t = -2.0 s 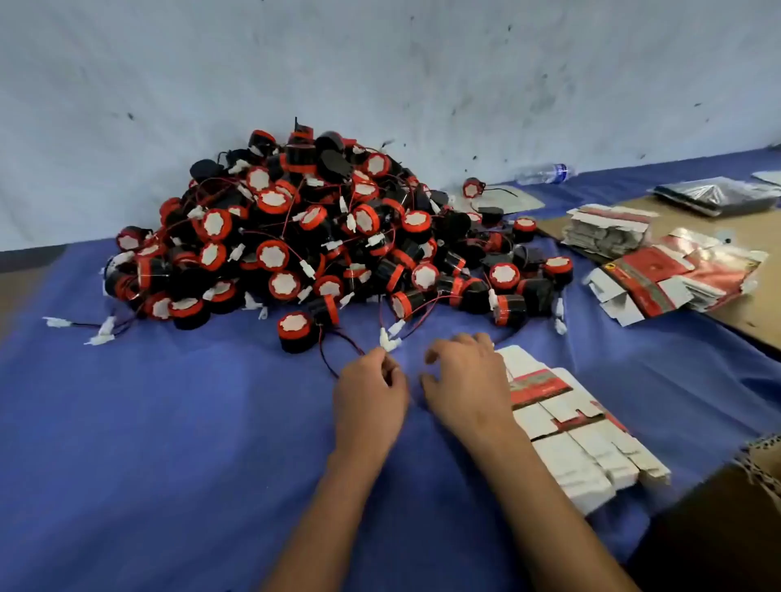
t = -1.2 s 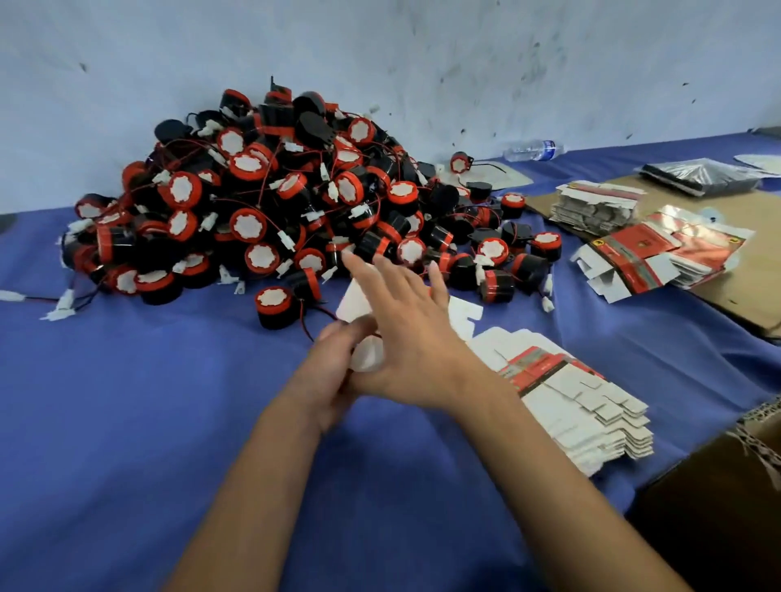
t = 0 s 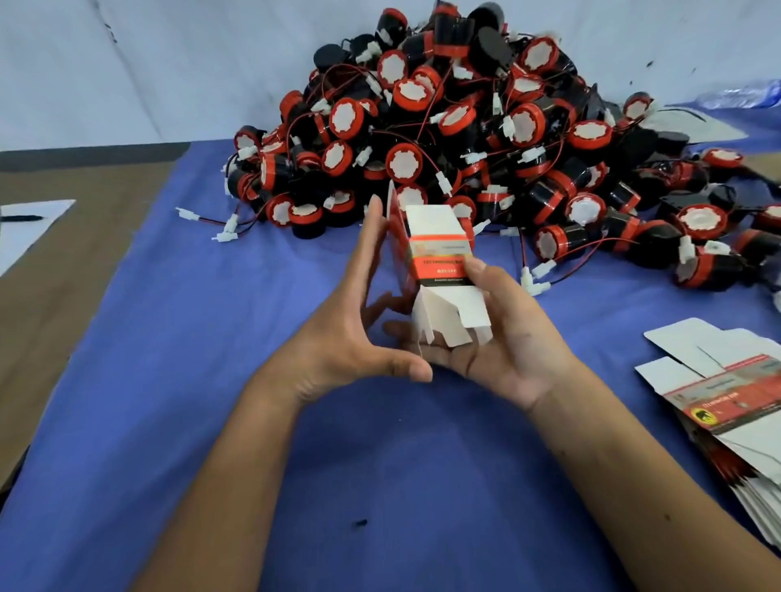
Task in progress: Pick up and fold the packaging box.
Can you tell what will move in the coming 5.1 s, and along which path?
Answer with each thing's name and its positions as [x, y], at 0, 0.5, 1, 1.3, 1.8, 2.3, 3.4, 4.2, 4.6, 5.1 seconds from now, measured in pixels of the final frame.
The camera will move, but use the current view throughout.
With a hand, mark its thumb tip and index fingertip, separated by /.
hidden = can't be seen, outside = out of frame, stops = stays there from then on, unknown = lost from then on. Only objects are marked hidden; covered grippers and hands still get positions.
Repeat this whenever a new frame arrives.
red and white packaging box: [437, 266] [372, 273] [437, 276] [415, 284] [414, 270] [414, 273] [431, 273] [426, 288] [431, 290] [439, 292]
left hand: [443, 361]/[381, 211] [393, 264]/[328, 215] [406, 257]/[425, 231] [397, 254]/[408, 242] [400, 261]/[406, 228] [395, 276]/[420, 223] [416, 288]/[442, 275] [426, 311]/[425, 238] [433, 314]/[432, 241] [439, 318]/[433, 245]
right hand: [458, 266]/[417, 271] [452, 252]/[398, 271] [414, 279]/[422, 270] [388, 347]/[417, 280] [437, 293]/[426, 281] [413, 298]/[426, 262] [430, 277]/[422, 275] [431, 287]/[426, 263] [432, 296]/[428, 266] [438, 307]/[432, 270]

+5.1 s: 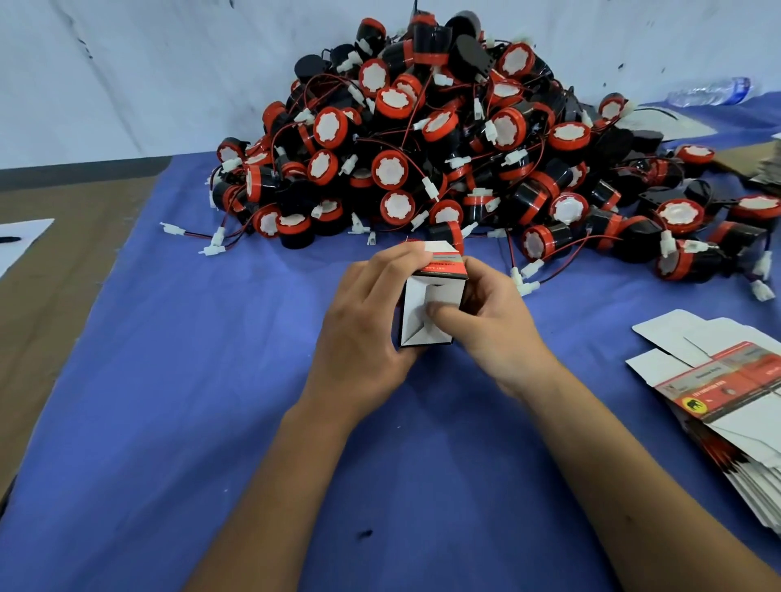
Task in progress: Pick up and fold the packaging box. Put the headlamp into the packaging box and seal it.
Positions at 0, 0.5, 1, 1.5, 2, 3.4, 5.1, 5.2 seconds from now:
red and white packaging box: [432, 297] [415, 270] [352, 302] [344, 298] [378, 298] [377, 302] hidden [384, 308]
black and red headlamp: hidden hidden hidden hidden hidden [415, 249] [351, 278] [357, 279]
left hand: [433, 322]/[423, 250] [406, 298]/[397, 259] [305, 294]/[312, 304] [300, 296]/[307, 301] [362, 292]/[362, 280] [355, 290]/[361, 286] unknown
right hand: [431, 311]/[423, 274] [400, 328]/[394, 310] [403, 281]/[452, 263] [405, 237]/[418, 273] [409, 228]/[439, 215] [406, 232]/[409, 243] [320, 305]/[363, 241] [328, 294]/[370, 230]

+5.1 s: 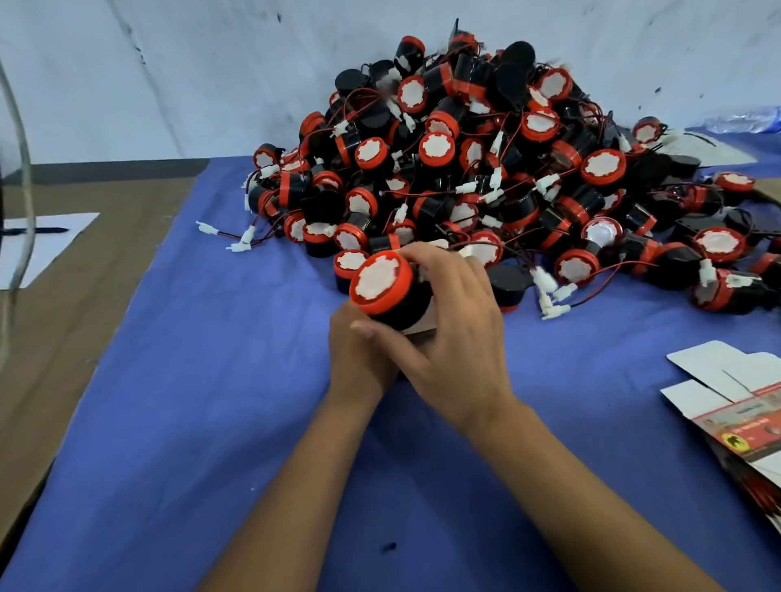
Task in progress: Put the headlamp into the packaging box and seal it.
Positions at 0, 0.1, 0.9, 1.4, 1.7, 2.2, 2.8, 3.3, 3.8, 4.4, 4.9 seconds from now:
red and white packaging box: hidden [414, 320] [400, 335] [395, 342] [412, 322] [386, 328] [381, 303] [382, 324] [377, 300] [389, 291] [396, 293]
black and red headlamp: [390, 289] [394, 291] [390, 290] [401, 309] [407, 322] [384, 317] [379, 306] [375, 296] [371, 307] [387, 312] [397, 314]
right hand: [359, 314]/[403, 254] [366, 304]/[409, 243] [420, 302]/[444, 248] [435, 305]/[440, 297] [431, 304]/[452, 307] [552, 259]/[565, 268] [380, 311]/[389, 298] [450, 320]/[417, 290] [420, 341]/[388, 288] [410, 318]/[394, 316] [404, 308]/[421, 317]

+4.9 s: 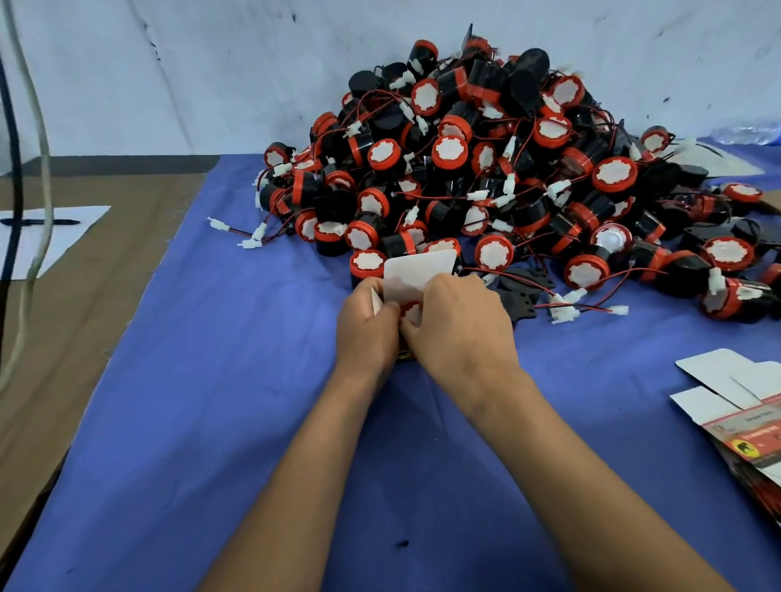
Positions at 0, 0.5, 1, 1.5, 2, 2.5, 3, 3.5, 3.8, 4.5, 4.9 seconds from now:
red and white packaging box: [409, 293] [423, 308] [411, 290] [418, 289] [422, 310] [425, 292] [443, 314] [412, 326] [421, 330] stops
black and red headlamp: [409, 314] [425, 316] hidden hidden hidden hidden [440, 321] hidden hidden hidden hidden
left hand: [388, 310]/[403, 292] [400, 304]/[405, 289] [412, 301]/[403, 299] [408, 304]/[403, 300] [416, 305]/[409, 301] [427, 344]/[420, 296] [427, 334]/[424, 296] [394, 320]/[409, 302] [390, 318]/[407, 321] [416, 360]/[409, 305] [418, 357]/[416, 302]
right hand: [416, 308]/[435, 317] [479, 294]/[441, 283] [434, 308]/[424, 314] [418, 297]/[415, 306] [421, 295]/[415, 294] [410, 315]/[408, 335] [482, 274]/[481, 262] [420, 337]/[432, 311] [430, 347]/[439, 323] [424, 339]/[415, 302] [428, 328]/[419, 294]

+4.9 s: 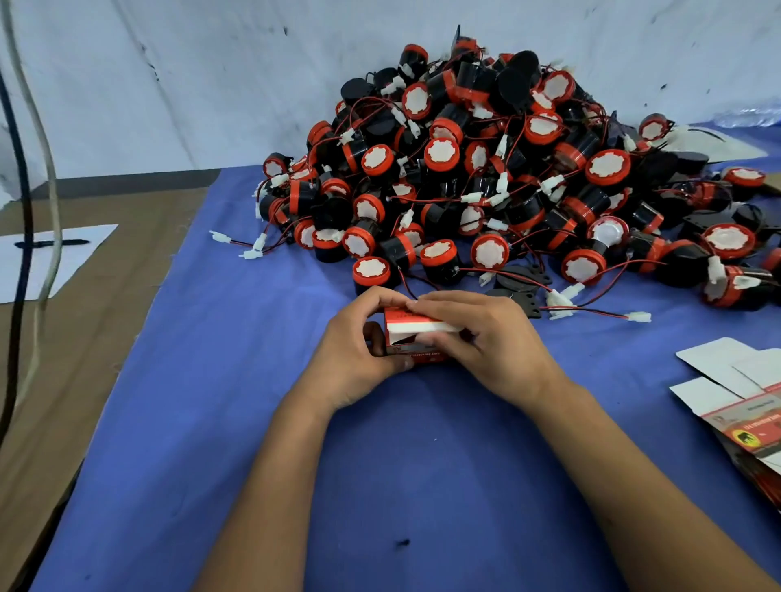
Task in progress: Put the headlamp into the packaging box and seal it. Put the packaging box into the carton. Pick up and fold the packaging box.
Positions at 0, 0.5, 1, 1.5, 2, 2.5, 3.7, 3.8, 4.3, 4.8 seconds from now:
red and white packaging box: [415, 333] [411, 327] [414, 331] [421, 320] [425, 314] [414, 317] hidden hidden hidden hidden
red and white packaging box: [750, 413] [750, 413] [750, 413] [750, 413] [750, 413] [750, 413] [750, 413] [750, 413] [745, 381] [544, 325]
left hand: [416, 359]/[412, 305] [421, 354]/[408, 291] [412, 334]/[404, 322] [400, 317]/[405, 305] [410, 333]/[408, 322] [397, 335]/[402, 320] outside [755, 342]/[774, 326] [734, 346]/[723, 346] [524, 306]/[528, 304]
right hand: [424, 330]/[414, 297] [421, 317]/[410, 294] [437, 328]/[427, 315] [443, 320]/[437, 309] [447, 342]/[432, 321] [431, 331]/[414, 314] outside outside outside [589, 288]/[622, 276]

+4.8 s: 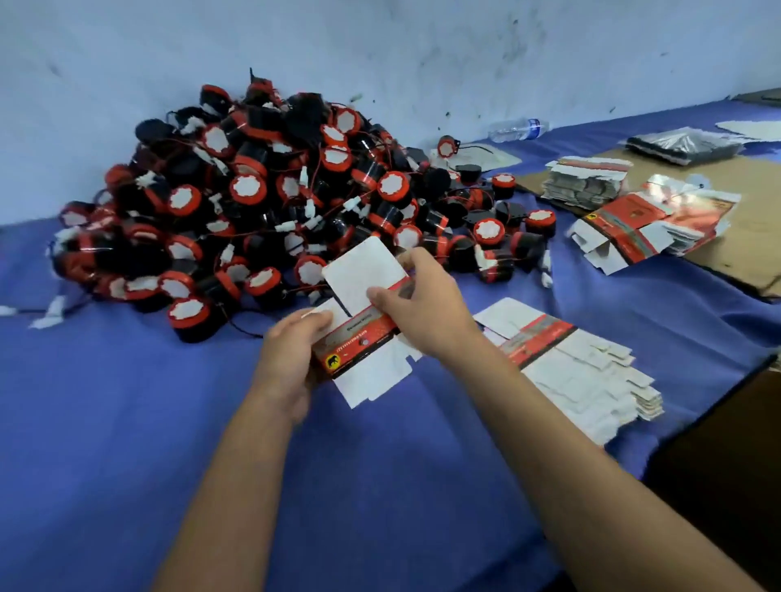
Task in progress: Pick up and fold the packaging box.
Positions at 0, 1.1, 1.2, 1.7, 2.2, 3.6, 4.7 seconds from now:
red and white packaging box: [364, 327] [234, 336] [239, 330] [184, 331] [170, 326] [212, 319] [218, 333]
left hand: [329, 316]/[338, 313] [232, 401]/[186, 288] [236, 402]/[162, 278] [194, 330]/[113, 268] [154, 309]/[134, 275] [127, 314]/[180, 293] [201, 331]/[185, 294]
right hand: [368, 291]/[392, 276] [214, 319]/[200, 340] [216, 315]/[202, 336] [210, 303]/[182, 327] [192, 338]/[191, 304] [218, 333]/[223, 322] [193, 348]/[200, 319]

